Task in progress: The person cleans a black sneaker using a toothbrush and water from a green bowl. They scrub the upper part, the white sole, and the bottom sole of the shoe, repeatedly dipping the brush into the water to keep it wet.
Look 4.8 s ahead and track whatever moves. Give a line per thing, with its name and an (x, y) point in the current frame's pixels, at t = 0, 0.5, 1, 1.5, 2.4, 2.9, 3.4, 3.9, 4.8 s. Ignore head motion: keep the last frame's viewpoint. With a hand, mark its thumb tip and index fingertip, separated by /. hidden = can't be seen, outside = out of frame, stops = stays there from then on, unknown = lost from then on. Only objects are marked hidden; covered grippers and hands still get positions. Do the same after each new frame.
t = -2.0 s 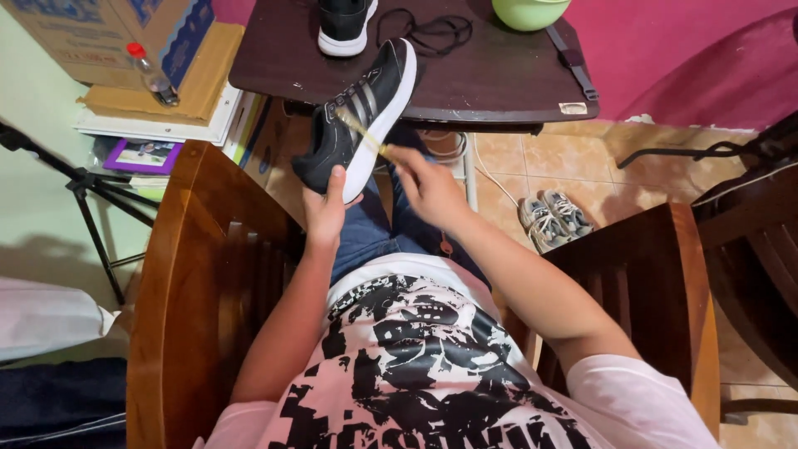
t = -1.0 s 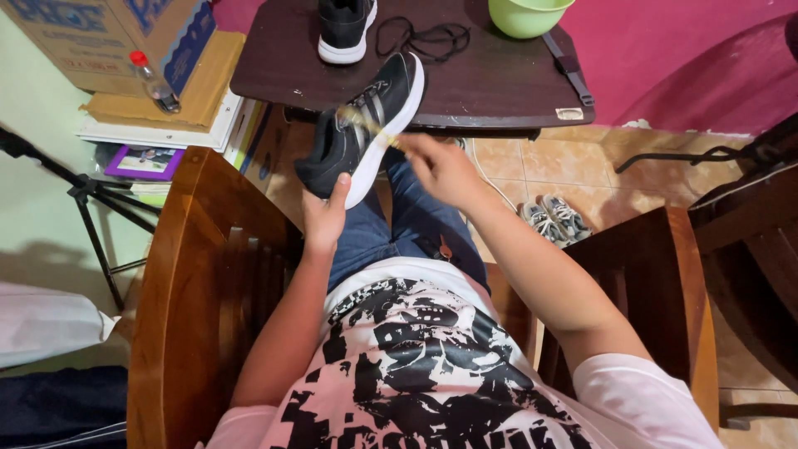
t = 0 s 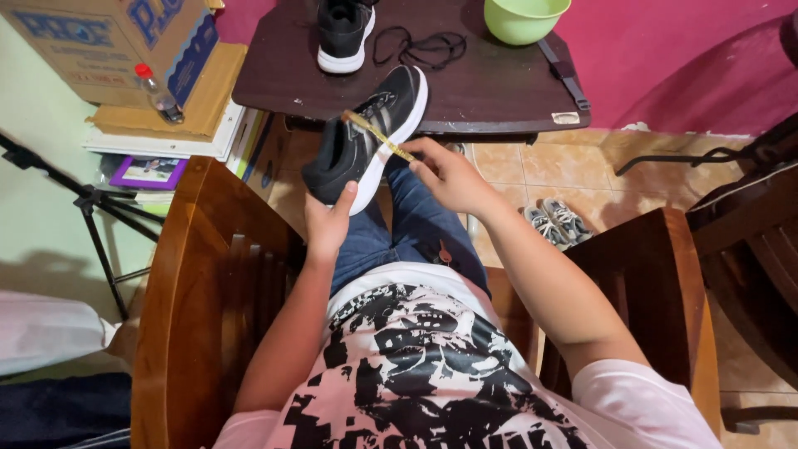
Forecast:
black sneaker without laces: (368, 137) (355, 132) (352, 132) (351, 133) (346, 116) (363, 75) (386, 69) (392, 62) (392, 74)
yellow toothbrush: (382, 138) (382, 157) (381, 176) (410, 147) (381, 99) (389, 65) (370, 94) (437, 71) (408, 95)
left hand: (354, 184)/(318, 167) (335, 171)/(325, 171) (329, 174)/(328, 179) (329, 175)/(334, 187) (291, 160)/(332, 170) (294, 135)/(341, 132) (319, 118)/(381, 119) (341, 102)/(356, 102) (356, 107)/(359, 115)
right hand: (416, 167)/(402, 149) (412, 188)/(399, 166) (407, 203)/(394, 184) (434, 176)/(421, 157) (415, 131)/(398, 109) (435, 98)/(417, 72) (408, 103)/(394, 86) (448, 91)/(446, 72) (428, 120)/(425, 105)

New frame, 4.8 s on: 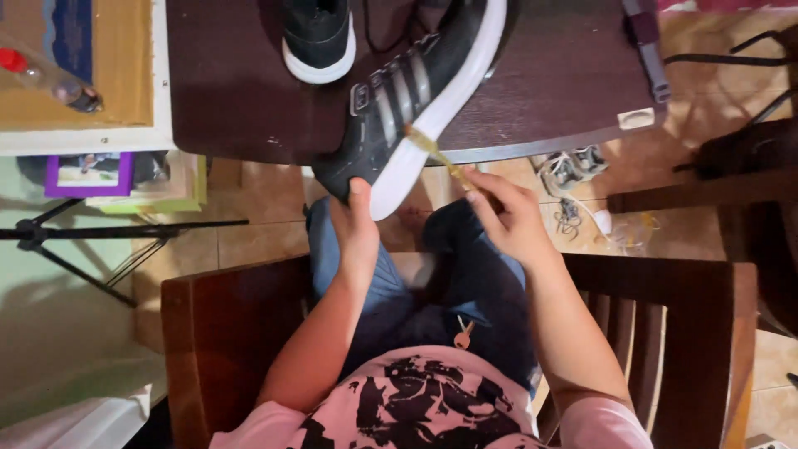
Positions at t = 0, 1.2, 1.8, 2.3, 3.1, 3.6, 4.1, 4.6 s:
black sneaker without laces: (409, 106) (415, 118) (419, 126) (406, 176) (423, 165) (431, 179) (440, 193) (420, 173)
yellow toothbrush: (438, 155) outside outside (483, 156) (456, 203) (467, 182) (469, 184) (471, 196)
left hand: (366, 175)/(366, 163) (380, 185)/(362, 160) (383, 182)/(354, 152) (347, 219)/(343, 197) (401, 231)/(355, 196) (408, 242)/(354, 200) (427, 255)/(364, 203) (395, 235)/(358, 202)
right hand: (467, 193)/(463, 174) outside (651, 4)/outside (501, 214)/(503, 185) (479, 247)/(474, 231) (498, 230)/(490, 218) (508, 222)/(497, 212) (498, 229)/(493, 222)

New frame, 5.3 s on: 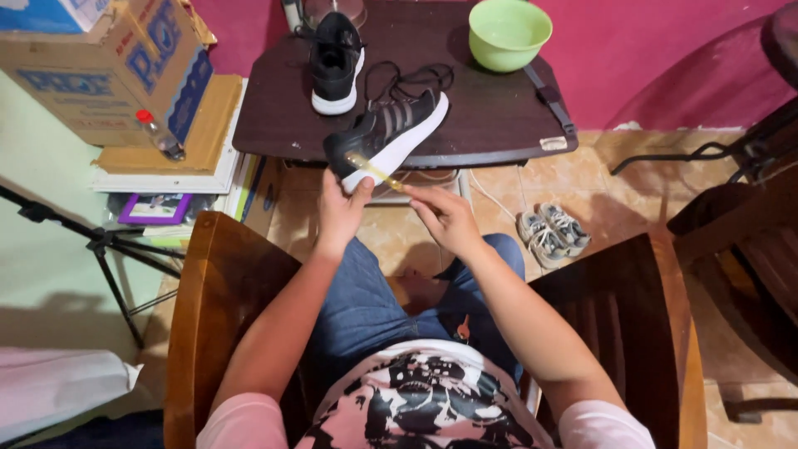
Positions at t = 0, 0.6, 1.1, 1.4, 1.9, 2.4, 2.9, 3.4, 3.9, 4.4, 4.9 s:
black sneaker without laces: (387, 137) (385, 137) (387, 136) (389, 140) (394, 142) (407, 138) (402, 139) (389, 148) (382, 164) (368, 147) (364, 141)
yellow toothbrush: (380, 175) (392, 159) (400, 166) (395, 165) (384, 162) (407, 151) (424, 148) (407, 133) (414, 155) (386, 175) (420, 166)
left hand: (368, 176)/(341, 164) (375, 174)/(340, 157) (372, 172)/(336, 153) (383, 178)/(342, 157) (390, 182)/(343, 158) (407, 176)/(358, 144) (403, 170)/(353, 142) (391, 172)/(341, 142) (378, 201)/(321, 138) (354, 188)/(302, 136) (352, 181)/(301, 127)
right hand: (409, 201)/(401, 188) (418, 185)/(415, 170) (436, 181)/(423, 166) (429, 182)/(418, 171) (430, 180)/(416, 170) (458, 164)/(444, 158) (462, 171)/(450, 159) (451, 155)/(439, 142) (431, 190)/(427, 172) (407, 207)/(402, 190) (428, 202)/(430, 185)

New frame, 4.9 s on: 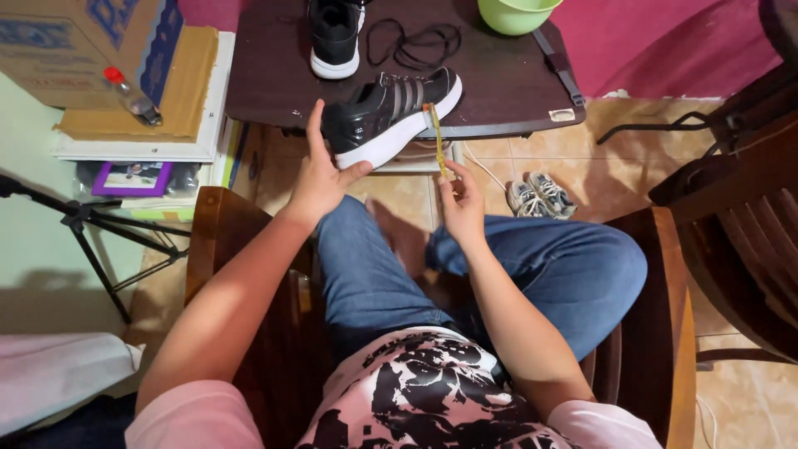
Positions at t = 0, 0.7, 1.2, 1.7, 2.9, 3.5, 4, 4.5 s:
black sneaker without laces: (390, 115) (393, 118) (397, 117) (398, 120) (393, 121) (401, 135) (411, 144) (411, 143)
yellow toothbrush: (438, 140) (408, 159) (425, 153) (444, 141) (409, 147) (416, 164) (445, 151) (428, 164)
left hand: (379, 158)/(320, 97) (377, 158)/(321, 100) (387, 159)/(328, 99) (385, 163)/(327, 102) (400, 179)/(327, 101) (400, 191)/(357, 111) (401, 201)/(385, 118) (404, 200)/(385, 112)
right hand: (445, 178)/(448, 159) (426, 202)/(425, 184) (441, 187)/(437, 170) (454, 176)/(452, 160) (428, 194)/(425, 172) (442, 197)/(436, 183) (466, 185)/(460, 172) (464, 183)/(457, 172)

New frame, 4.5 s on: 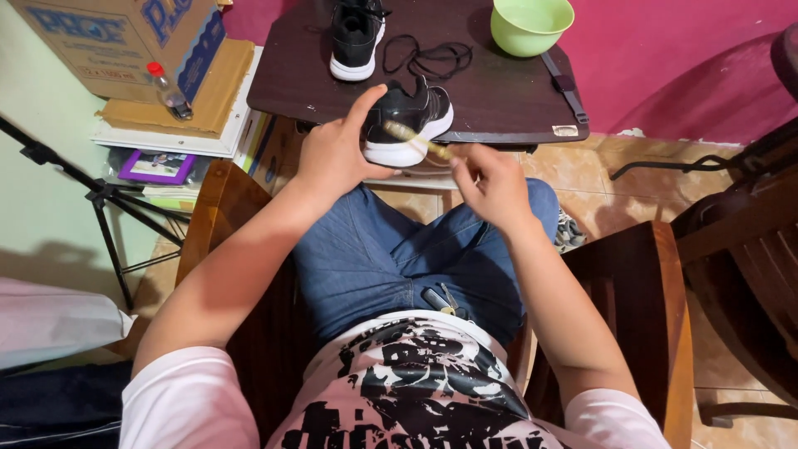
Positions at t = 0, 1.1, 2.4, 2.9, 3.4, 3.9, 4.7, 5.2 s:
black sneaker without laces: (407, 121) (402, 113) outside (634, 14) (626, 6) (614, 9) (450, 23) (436, 42)
yellow toothbrush: (421, 142) (428, 164) outside (543, 29) (501, 49) (459, 68) (481, 56) (471, 71)
left hand: (397, 177)/(384, 88) (400, 167)/(364, 82) (580, 49)/outside (550, 79)/(560, 32) (545, 71)/(551, 10) (533, 76)/(549, 7) (429, 112)/(383, 63) (423, 132)/(371, 78)
right hand: (455, 163)/(448, 152) (449, 185)/(444, 178) (612, 36)/(625, 30) (570, 64)/(581, 62) (512, 109)/(524, 107) (488, 112)/(501, 99) (505, 87)/(494, 66) (510, 95)/(499, 64)

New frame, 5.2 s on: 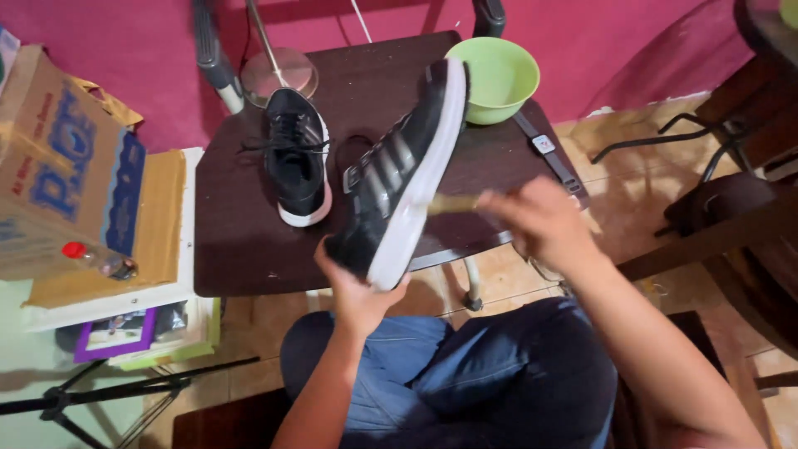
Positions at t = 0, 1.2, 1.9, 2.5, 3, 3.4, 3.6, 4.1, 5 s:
black sneaker without laces: (401, 175) (381, 251) (384, 247) (386, 273) (421, 333) (458, 322) (442, 347) (461, 359) (430, 407)
yellow toothbrush: (454, 205) (511, 92) (504, 100) (490, 140) (524, 279) (556, 278) (507, 315) (535, 348) (483, 356)
left hand: (417, 283)/(339, 236) (378, 308)/(342, 286) (370, 304)/(345, 291) (362, 343)/(329, 315) (375, 446)/(364, 385) (471, 437)/(410, 363) (467, 412)/(410, 369) (485, 422)/(426, 384) (399, 399)/(380, 377)
right hand: (505, 219)/(487, 198) (527, 106)/(525, 101) (520, 127)/(518, 113) (514, 175)/(504, 158) (483, 332)/(468, 311) (513, 322)/(513, 319) (485, 359)/(491, 364) (452, 406)/(502, 361) (459, 405)/(477, 383)

